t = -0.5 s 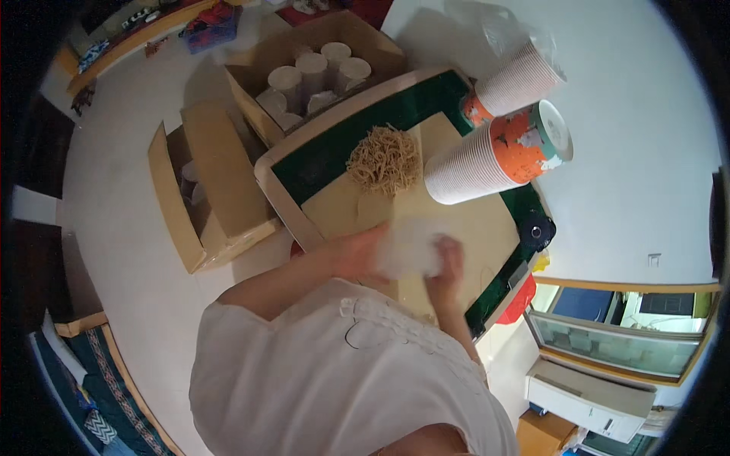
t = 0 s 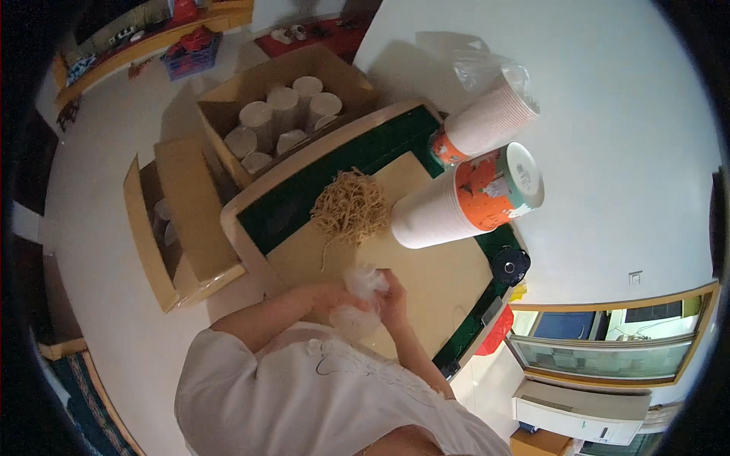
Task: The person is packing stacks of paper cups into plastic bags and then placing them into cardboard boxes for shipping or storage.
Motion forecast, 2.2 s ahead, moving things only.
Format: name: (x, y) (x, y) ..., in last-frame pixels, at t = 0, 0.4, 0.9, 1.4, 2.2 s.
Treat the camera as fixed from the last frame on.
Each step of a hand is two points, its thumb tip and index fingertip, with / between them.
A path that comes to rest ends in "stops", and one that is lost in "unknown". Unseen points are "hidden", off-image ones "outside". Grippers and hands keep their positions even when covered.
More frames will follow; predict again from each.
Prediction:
crumpled clear plastic bag: (360, 299) (405, 150) (430, 113) (443, 116) (495, 206)
left hand: (365, 296)/(367, 296) (364, 180)/(359, 165) (419, 137)/(414, 112) (417, 142)/(410, 119) (317, 327)/(318, 308)
right hand: (372, 294)/(377, 271) (427, 285)/(436, 276) (426, 294)/(435, 288) (425, 291)/(435, 283) (409, 382)/(394, 372)

